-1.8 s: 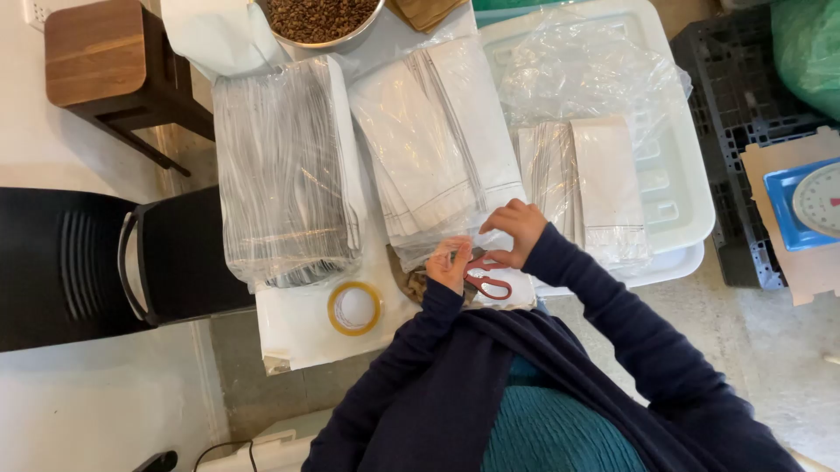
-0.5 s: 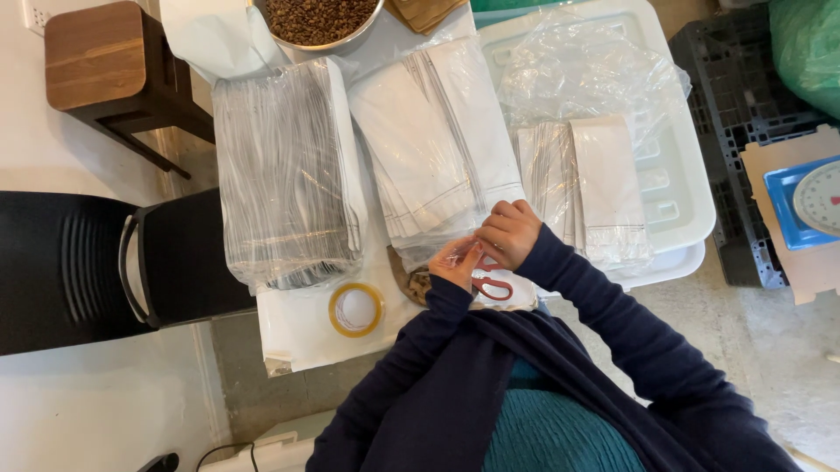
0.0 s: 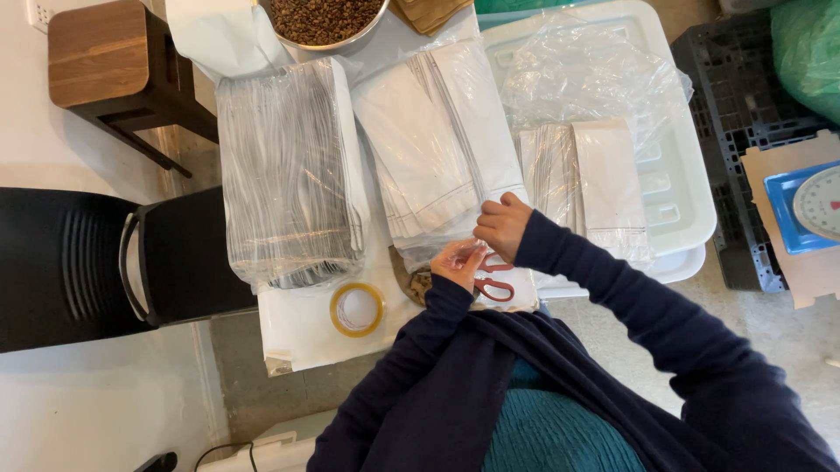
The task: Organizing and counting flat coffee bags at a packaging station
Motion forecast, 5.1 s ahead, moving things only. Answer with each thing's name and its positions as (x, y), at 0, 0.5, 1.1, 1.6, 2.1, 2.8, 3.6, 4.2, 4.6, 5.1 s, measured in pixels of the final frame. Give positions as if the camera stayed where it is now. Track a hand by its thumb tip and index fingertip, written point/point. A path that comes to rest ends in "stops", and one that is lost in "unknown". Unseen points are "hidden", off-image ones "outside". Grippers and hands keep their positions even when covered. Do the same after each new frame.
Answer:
strip of clear tape: (479, 245) (475, 234) (474, 229) (462, 179) (472, 126) (464, 238) (443, 288) (388, 350) (389, 337) (404, 328)
left hand: (487, 248)/(478, 239) (487, 248)/(476, 233) (486, 251)/(478, 236) (495, 260)/(487, 244) (516, 296)/(514, 276) (423, 215)/(444, 223) (402, 294)/(400, 294) (351, 365)/(340, 362) (338, 347)/(318, 314) (346, 328)/(318, 297)
right hand: (481, 234)/(490, 238) (475, 224)/(478, 221) (461, 221)/(466, 218) (436, 123)/(441, 120) (464, 59)/(463, 61) (492, 224)/(485, 217) (486, 285)/(482, 269) (416, 321)/(413, 312) (432, 319)/(427, 311) (458, 318)/(454, 309)

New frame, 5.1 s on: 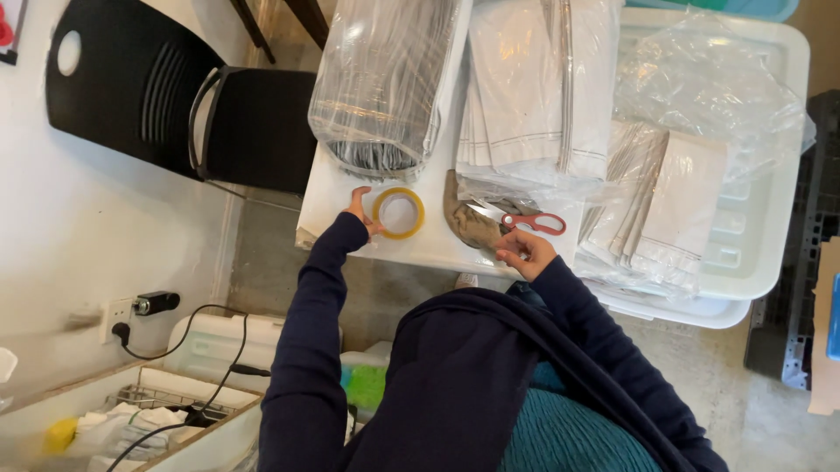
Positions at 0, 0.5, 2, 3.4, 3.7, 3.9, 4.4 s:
strip of clear tape: (440, 246) (441, 245) (405, 262) stops
left hand: (384, 229)/(370, 191) (383, 231)/(369, 195) (343, 257)/(325, 224) (352, 248)/(309, 246) (352, 258)/(338, 259) (347, 255)/(346, 261) (352, 256)/(348, 255)
right hand: (498, 252)/(496, 243) (504, 252)/(504, 245) (473, 260)/(473, 250) (457, 269)/(456, 261) (459, 268)/(457, 262) (455, 271)/(453, 264) (469, 269)/(468, 262)

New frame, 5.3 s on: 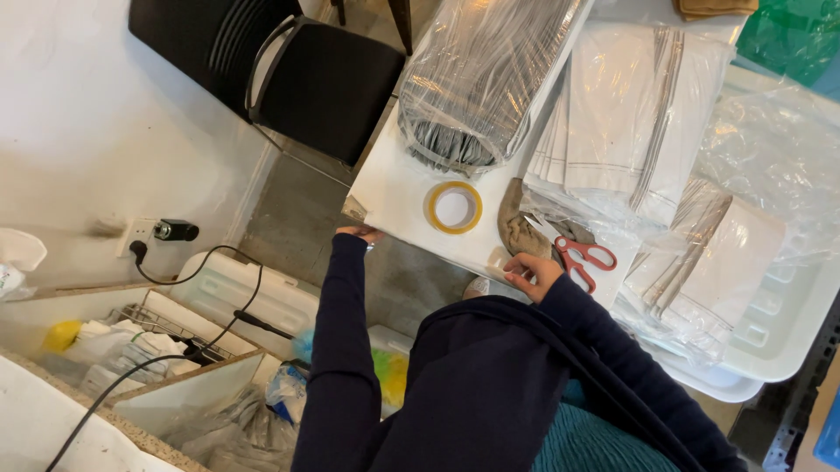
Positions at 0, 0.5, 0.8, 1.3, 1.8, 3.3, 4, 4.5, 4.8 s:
plastic-wrapped pack of white flat coffee bags: (627, 128) (627, 128) (627, 128) (627, 128) (627, 128) (743, 93) (654, 120) (658, 112) (658, 112)
brown wiping cloth: (521, 228) (521, 228) (521, 228) (521, 228) (521, 228) (521, 228) (521, 228) (532, 222) (563, 213)
left hand: (377, 224)/(374, 219) (386, 235)/(362, 232) (387, 236)/(359, 225) (423, 292)/(420, 293) (543, 244)/(528, 207) outside (651, 246)/(655, 251) (546, 207)/(549, 204) (523, 192)/(523, 187)
right hand: (505, 274)/(505, 266) (527, 282)/(527, 272) (535, 283)/(536, 275) (547, 292)/(547, 286) (647, 260)/(692, 254) (661, 180)/(741, 155) (584, 238)/(593, 227) (534, 231)/(533, 231) (617, 203)/(623, 194)

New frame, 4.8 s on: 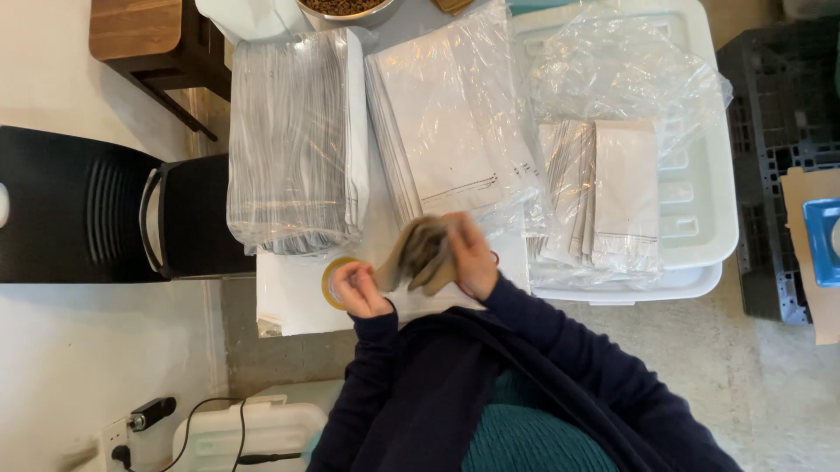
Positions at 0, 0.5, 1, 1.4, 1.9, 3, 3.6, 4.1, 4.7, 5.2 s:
brown wiping cloth: (420, 254) (447, 170) (426, 107) (476, 66) (420, 220) (398, 278) stops
left hand: (359, 271)/(359, 265) (430, 233)/(432, 212) (420, 232)/(432, 216) (415, 222)/(429, 206) (397, 220)/(405, 206) (435, 255)/(439, 253) (462, 245)/(455, 242) (462, 241)/(457, 221) (466, 243)/(461, 220) (470, 243)/(464, 225)
right hand: (445, 232)/(454, 216) (427, 194)/(417, 177) (400, 155)/(381, 131) (451, 90)/(457, 66) (411, 222)/(412, 199) (433, 275)/(431, 272) (493, 230)/(488, 224) (466, 223)/(466, 218) (458, 223)/(465, 224) (455, 218)/(462, 214)

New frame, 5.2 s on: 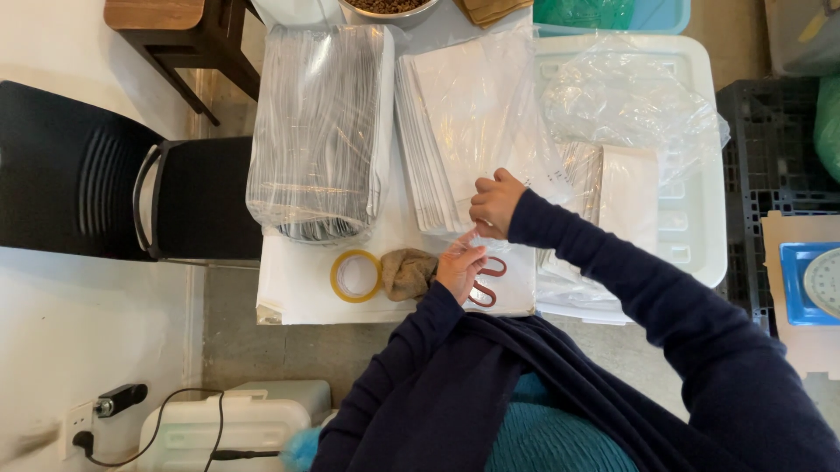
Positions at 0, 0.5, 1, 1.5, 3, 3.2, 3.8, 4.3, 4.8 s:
strip of clear tape: (475, 231) (466, 190) (438, 184) (370, 255) (288, 303) (276, 311) (259, 312) (264, 310) (271, 311)
left hand: (486, 248)/(480, 230) (490, 261)/(482, 241) (449, 249)/(450, 244) (371, 265)/(358, 259) (270, 307)/(248, 327) (267, 317)/(254, 329) (260, 317)/(256, 313) (273, 310)/(269, 305) (270, 309)/(270, 310)
right hand: (475, 221)/(483, 218) (458, 142)/(461, 135) (435, 123)/(427, 123) (374, 249)/(367, 249) (301, 294)/(301, 289) (285, 296)/(286, 292) (262, 310)/(257, 308) (263, 311)/(258, 310) (269, 313)/(264, 309)

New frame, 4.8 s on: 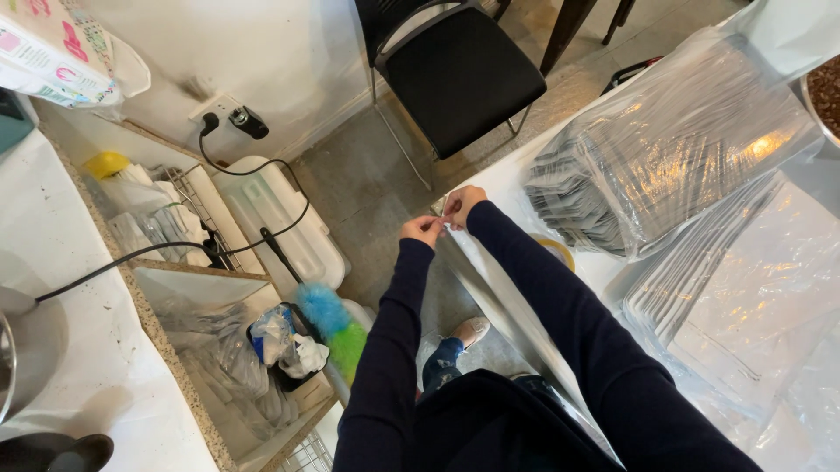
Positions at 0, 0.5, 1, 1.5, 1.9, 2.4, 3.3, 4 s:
left hand: (444, 219)/(440, 218) (440, 224)/(440, 228) (441, 227)/(442, 226) (442, 227)/(443, 228) (454, 231)/(444, 233) (444, 235)/(445, 230) (446, 237)/(437, 226) (434, 276)/(433, 268)
right hand: (444, 222)/(444, 215) (440, 224)/(442, 217) (450, 222)/(464, 201) (437, 219)/(463, 204) (434, 218)/(461, 204) (446, 229)/(463, 205) (448, 231)/(462, 206) (437, 237)/(452, 206)

